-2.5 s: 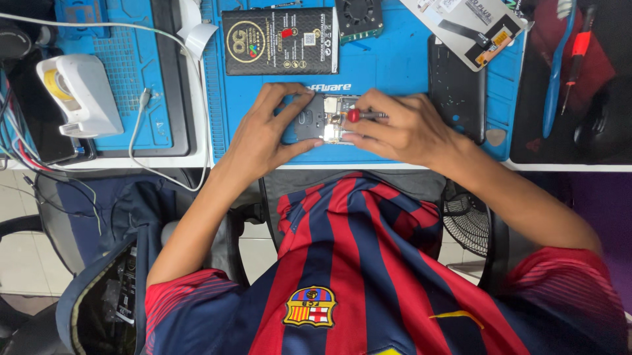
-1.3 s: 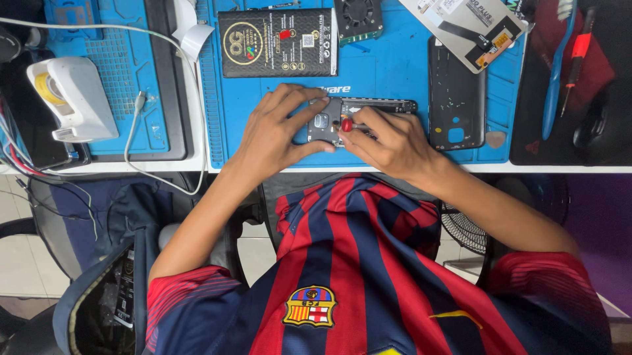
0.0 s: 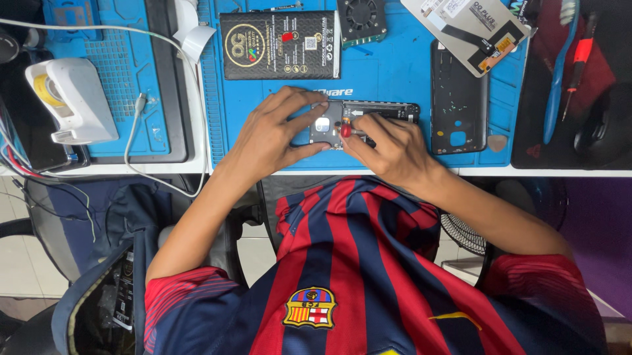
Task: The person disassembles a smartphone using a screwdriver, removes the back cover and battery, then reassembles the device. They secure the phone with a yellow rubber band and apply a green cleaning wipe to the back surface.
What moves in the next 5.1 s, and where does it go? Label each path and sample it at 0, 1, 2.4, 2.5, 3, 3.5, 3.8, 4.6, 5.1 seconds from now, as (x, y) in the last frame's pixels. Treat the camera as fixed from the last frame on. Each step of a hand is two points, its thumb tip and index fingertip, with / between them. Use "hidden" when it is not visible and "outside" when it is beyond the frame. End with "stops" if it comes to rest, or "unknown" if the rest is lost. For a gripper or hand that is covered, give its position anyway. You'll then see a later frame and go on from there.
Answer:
opened smartphone: (364, 125) (364, 125) (393, 96) (400, 85) (437, 63) (449, 74) (454, 71) (402, 87) (399, 89)
silver screwdriver with red cap: (355, 134) (358, 129) (426, 87) (440, 89) (484, 74) (520, 67) (532, 60) (471, 45) (462, 37)
small black motherboard cover: (325, 124) (325, 124) (358, 71) (365, 57) hidden hidden hidden hidden hidden
left hand: (326, 149)/(326, 107) (326, 151)/(326, 107) (385, 106)/(356, 62) (400, 92)/(364, 51) (417, 16)/(417, 9) (427, 33)/(427, 22) (420, 48)/(422, 32) (368, 40)/(370, 42) (360, 28)/(361, 32)
right hand: (347, 138)/(349, 134) (342, 142)/(346, 135) (391, 114)/(398, 83) (398, 106)/(409, 77) (451, 74)/(454, 61) (477, 57)/(489, 42) (494, 49)/(502, 41) (444, 48)/(446, 45) (437, 43)/(435, 48)

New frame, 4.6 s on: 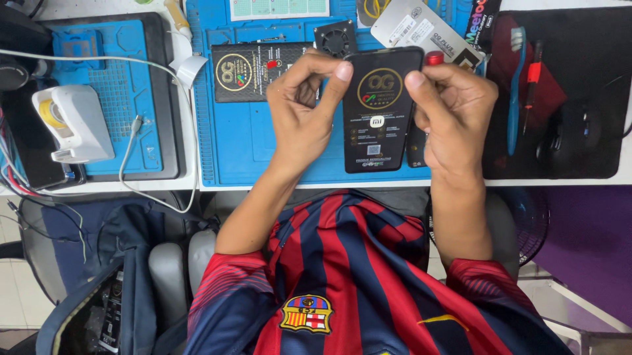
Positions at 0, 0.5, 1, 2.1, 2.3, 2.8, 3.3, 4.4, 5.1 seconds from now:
opened smartphone: (379, 110) (377, 112) (365, 107) (365, 103) (367, 100) (347, 104) (344, 111) (344, 119) (344, 119)
silver screwdriver with red cap: (433, 75) (426, 69) (413, 75) (422, 88) (425, 93) (409, 122) (400, 115) (393, 116) (393, 116)
left hand: (348, 71)/(350, 74) (341, 62)/(341, 65) (326, 56)/(327, 65) (339, 73)/(343, 77) (347, 73)/(338, 47) (368, 101)/(319, 25) (369, 101)/(303, 25) (357, 97)/(308, 26) (358, 95)/(309, 25)
right hand: (412, 78)/(414, 75) (405, 74)/(405, 78) (394, 83)/(394, 77) (391, 88)/(398, 83) (389, 89)/(400, 86) (364, 112)/(377, 103) (356, 109)/(369, 100) (366, 118)/(361, 100) (365, 117)/(360, 99)

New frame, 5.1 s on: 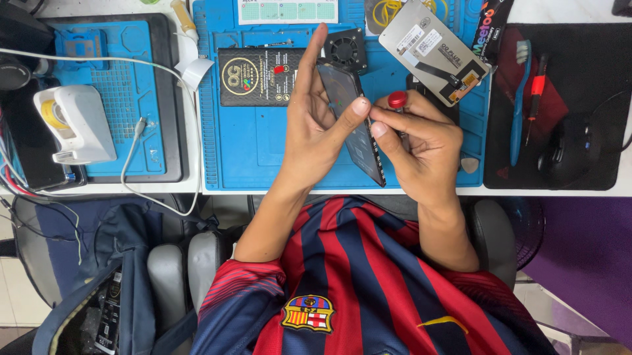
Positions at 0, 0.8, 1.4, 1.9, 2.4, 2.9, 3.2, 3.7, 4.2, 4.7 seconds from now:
opened smartphone: (353, 125) (346, 124) (346, 125) (350, 138) (341, 151) stops
silver screwdriver with red cap: (402, 124) (427, 148) (415, 148) (411, 134) (393, 131) (391, 133) (390, 134) (391, 137) (392, 137) (383, 136)
small black motherboard cover: hidden (316, 80) (317, 87) (310, 124) (308, 148) (308, 154) (309, 155) (310, 154) (306, 145) (302, 147)
left hand: (368, 102)/(321, 32) (312, 123)/(317, 21) (314, 131)/(318, 25) (315, 163)/(315, 80) (303, 177)/(309, 118) (295, 180)/(321, 141) (294, 156)/(330, 143) (292, 155)/(338, 147) (292, 144)/(329, 133) (287, 156)/(315, 133)
right hand: (374, 123)/(370, 106) (356, 192)/(396, 118) (363, 187)/(377, 127) (372, 180)/(372, 126) (362, 180)/(365, 130) (361, 183)/(363, 131) (360, 184)/(363, 132) (359, 184)/(366, 128) (359, 182)/(368, 126) (346, 171)/(349, 130)

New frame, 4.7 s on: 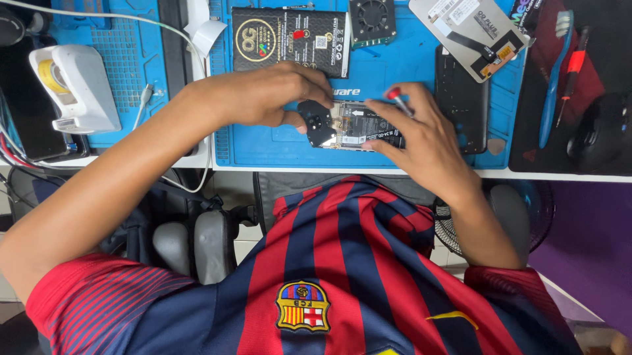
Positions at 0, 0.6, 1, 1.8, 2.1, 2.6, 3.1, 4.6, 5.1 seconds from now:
silver screwdriver with red cap: (408, 110) (374, 110) (375, 109) (373, 111) (372, 110) (371, 111) (370, 111) (339, 93) (340, 93)
small black motherboard cover: (317, 121) (300, 113) (288, 121) (281, 115) stops
left hand: (301, 130)/(332, 106) (286, 125)/(316, 91) (286, 129)/(301, 112) (329, 139)/(332, 129) (326, 136)/(331, 128) (323, 136)/(330, 126) (328, 135)/(331, 125) (328, 132)/(324, 120) (328, 146)/(322, 113)
right hand: (364, 149)/(370, 103) (344, 136)/(342, 125) (344, 129)/(348, 119) (346, 132)/(348, 119) (347, 133)/(349, 119) (348, 133)/(347, 120) (348, 131)/(346, 121) (340, 115)/(341, 108) (341, 112)/(341, 110)

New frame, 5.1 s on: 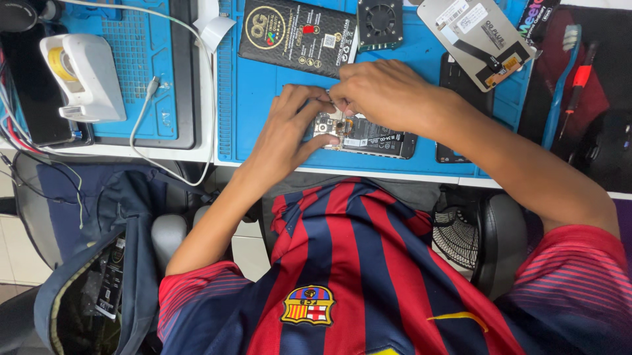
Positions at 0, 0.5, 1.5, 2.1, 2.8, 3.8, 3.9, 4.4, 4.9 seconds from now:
opened smartphone: (365, 131) (363, 130) (365, 127) (365, 126) (367, 127) (393, 119) (383, 129) (370, 126) (373, 119)
silver screwdriver with red cap: (350, 92) (352, 92) (382, 96) (383, 86) (398, 80) stops
left hand: (337, 143)/(332, 110) (326, 156)/(327, 101) (292, 140)/(284, 80) (315, 153)/(324, 89) (318, 155)/(332, 83) (386, 117)/(382, 89) (381, 114)/(378, 96) (365, 105)/(363, 89) (372, 104)/(364, 83)
right hand: (350, 111)/(350, 108) (351, 111)/(352, 108) (372, 118)/(366, 109) (391, 95)/(374, 93) (370, 111)/(365, 93) (419, 118)/(421, 103) (420, 122)/(414, 109) unknown

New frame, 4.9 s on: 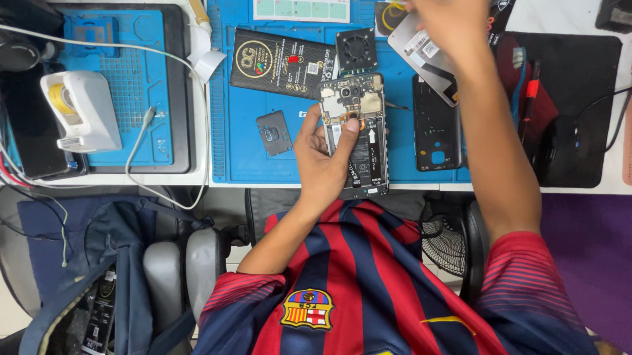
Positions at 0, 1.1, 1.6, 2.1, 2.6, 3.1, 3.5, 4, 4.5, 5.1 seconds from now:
opened smartphone: (355, 136) (371, 151) (364, 142) (367, 145) (377, 151) (380, 152) (369, 145) (365, 141) (349, 122) (329, 131)
yellow rubber band: (398, 6) (463, 90) (476, 95) (455, 112) (411, 113) (408, 119) (391, 142) (385, 141) (369, 116) (349, 119)
left hand: (354, 123)/(345, 105) (386, 131)/(372, 108) (378, 121)/(364, 105) (381, 128)/(366, 111) (392, 138)/(374, 117) (396, 140)/(378, 119) (384, 131)/(367, 106) (380, 123)/(361, 106) (361, 101)/(339, 90) (281, 129)/(375, 96)
right hand: outside (462, 101)/(483, 74) (496, 111)/(509, 68) (434, 130)/(503, 85) (388, 142)/(446, 62) (388, 146)/(441, 72) (372, 180)/(417, 94) (368, 190)/(400, 128) (381, 175)/(414, 142) (364, 187)/(370, 151)

